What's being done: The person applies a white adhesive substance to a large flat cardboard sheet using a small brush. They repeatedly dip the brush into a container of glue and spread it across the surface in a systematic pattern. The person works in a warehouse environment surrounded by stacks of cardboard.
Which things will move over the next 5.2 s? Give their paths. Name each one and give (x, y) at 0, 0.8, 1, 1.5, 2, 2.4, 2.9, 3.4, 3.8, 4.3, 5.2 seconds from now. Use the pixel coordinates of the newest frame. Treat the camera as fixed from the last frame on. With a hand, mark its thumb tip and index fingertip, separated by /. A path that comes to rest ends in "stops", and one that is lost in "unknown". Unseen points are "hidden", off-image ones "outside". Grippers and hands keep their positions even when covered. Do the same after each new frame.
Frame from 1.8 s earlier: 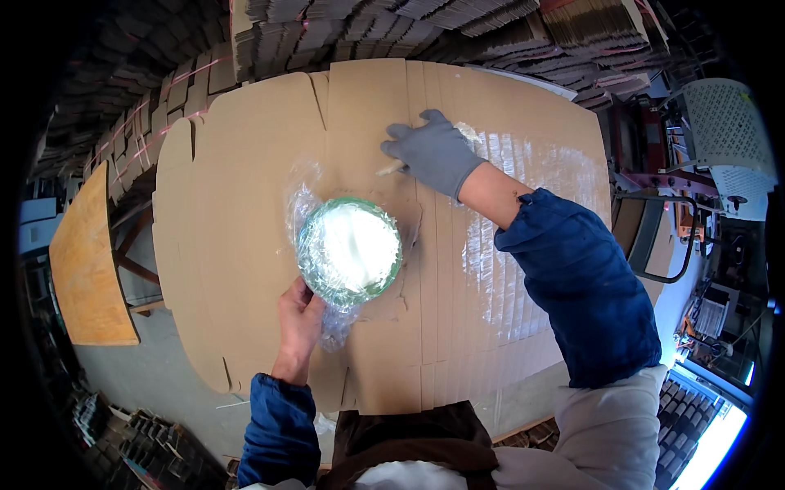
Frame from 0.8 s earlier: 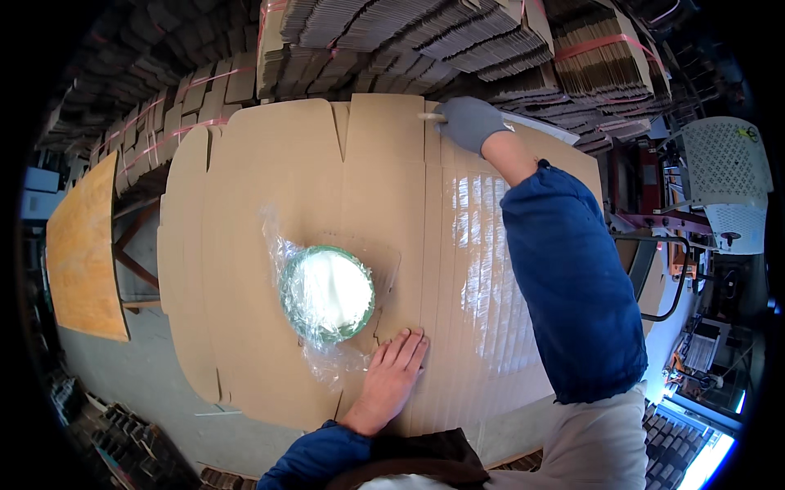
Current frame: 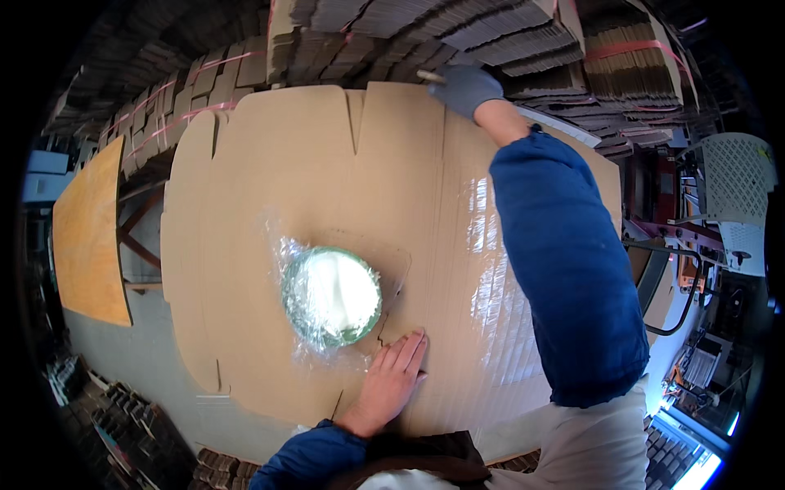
small wooden-handled brush: (434, 77) (365, 294) (363, 297) (381, 284) (427, 253) (525, 319) (466, 304) (471, 256) (467, 224) (463, 187) (459, 210)
left hand: (421, 376)/(423, 340) (415, 361)/(426, 334) (420, 360)/(427, 334) (425, 357)/(433, 332) (419, 358)/(429, 331) (418, 364)/(422, 330) (409, 366)/(414, 331) (410, 368)/(413, 334) stops
right hand: (428, 84)/(444, 77) (354, 302)/(366, 287) (354, 303)/(362, 288) (372, 283)/(383, 271) (464, 250)/(443, 261) (522, 317)/(520, 308) (475, 308)/(482, 298) (465, 258)/(469, 250) (465, 221)/(469, 215) (461, 182)/(465, 182) (448, 210)/(452, 207)

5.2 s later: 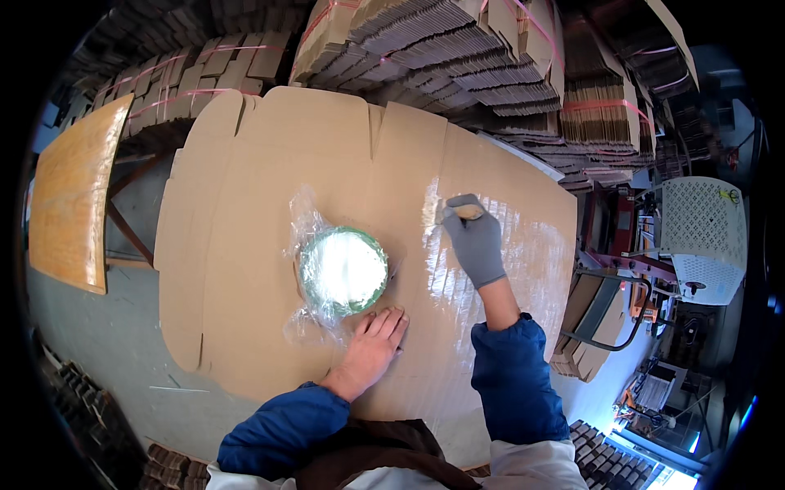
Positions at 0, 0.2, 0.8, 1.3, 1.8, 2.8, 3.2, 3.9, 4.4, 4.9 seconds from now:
small wooden-handled brush: (456, 213) (458, 226) (445, 275) (460, 278) (468, 217) (464, 190) (467, 190) (500, 204) (508, 217) (482, 213)
right hand: (448, 212)/(451, 211) (448, 230)/(451, 228) (446, 277)/(448, 270) (459, 282)/(461, 276) (468, 216)/(472, 215) (467, 180)/(475, 183) (472, 176)/(475, 183) (495, 199)/(500, 204) (496, 219)/(499, 214) (480, 241)/(474, 225)

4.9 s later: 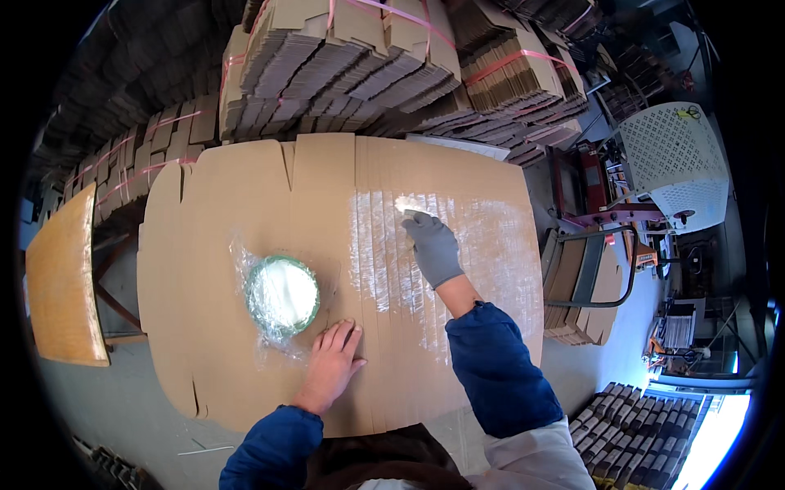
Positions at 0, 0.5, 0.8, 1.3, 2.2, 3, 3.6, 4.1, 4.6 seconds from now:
small wooden-handled brush: (410, 209) (461, 208) (469, 208) (313, 286) (346, 259) (425, 321) (393, 302) (398, 349) (431, 326)
right hand: (416, 237)/(404, 224) (474, 222)/(467, 210) (475, 214)/(470, 207) (311, 286)/(318, 276) (363, 247)/(352, 253) (430, 318)/(429, 312) (385, 301)/(389, 299) (392, 347)/(395, 345) (420, 323)/(425, 320)

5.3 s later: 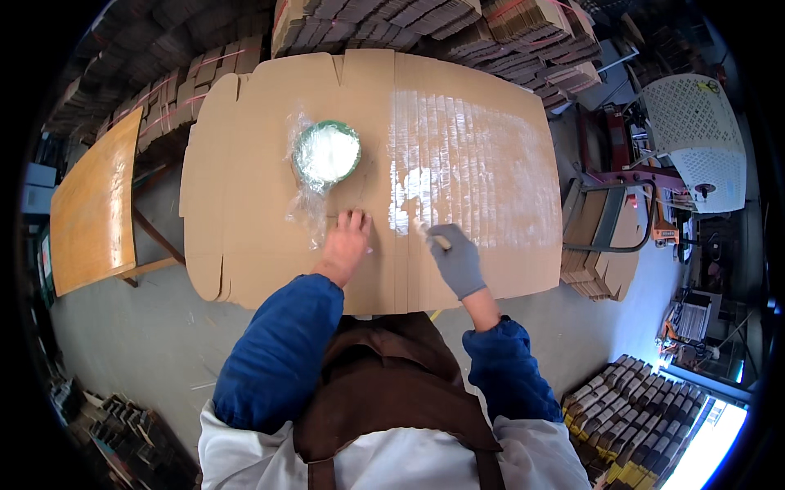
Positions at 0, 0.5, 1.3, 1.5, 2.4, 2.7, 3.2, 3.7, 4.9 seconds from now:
small wooden-handled brush: (435, 238) (466, 249) (481, 247) (441, 240) (446, 167) (451, 160) (418, 161) (417, 171) (406, 192)
right hand: (445, 235)/(444, 226) (463, 269)/(455, 255) (474, 261)/(471, 249) (458, 262)/(451, 246) (440, 189)/(435, 177) (445, 172)/(446, 163) (412, 158)/(413, 160) (407, 170)/(411, 166) (407, 191)/(409, 186)

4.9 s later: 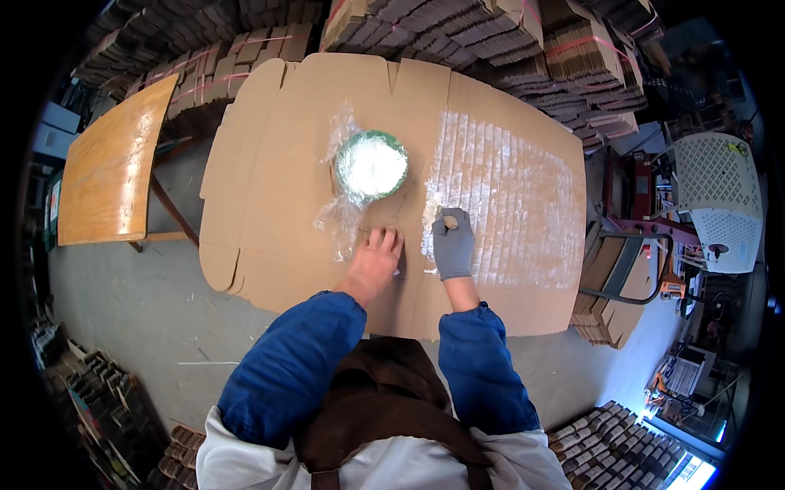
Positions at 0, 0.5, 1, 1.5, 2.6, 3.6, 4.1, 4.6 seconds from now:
small wooden-handled brush: (440, 218) (429, 248) (437, 256) (448, 289) (436, 280) (443, 276) (454, 286) (450, 290)
right hand: (442, 217)/(445, 212) (438, 247)/(441, 242) (436, 258)/(439, 253) (445, 294)/(445, 283) (435, 293)/(432, 278) (442, 289)/(437, 278) (447, 298)/(444, 289) (453, 297)/(453, 287)

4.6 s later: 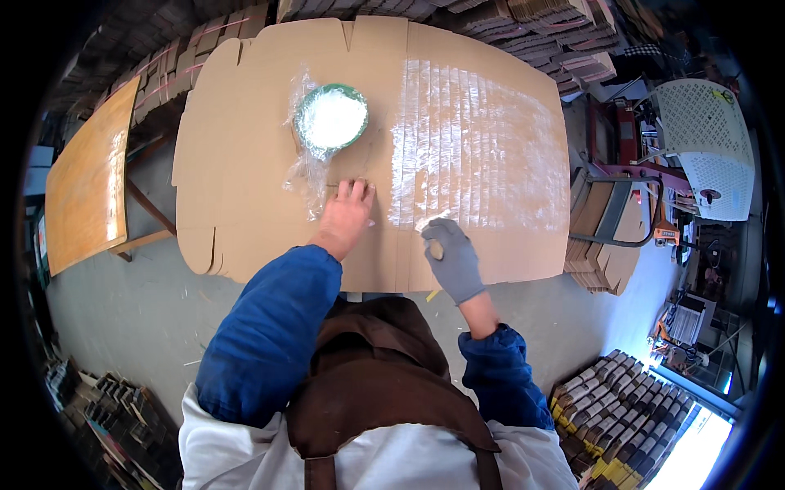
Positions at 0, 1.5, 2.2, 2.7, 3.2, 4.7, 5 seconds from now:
small wooden-handled brush: (433, 236) (504, 229) (497, 216) (484, 191) (455, 158) (468, 133) (456, 149)
left hand: (369, 223)/(370, 187) (359, 221)/(363, 185) (354, 220)/(358, 186) (361, 217)/(359, 189) (371, 214)/(370, 189) (371, 199)/(376, 178) (371, 202)/(376, 181)
right hand: (438, 244)/(436, 233) (517, 231)/(517, 224) (509, 233)/(505, 219) (500, 202)/(497, 190) (449, 187)/(447, 166) (458, 140)/(458, 132) (451, 154)/(454, 148)

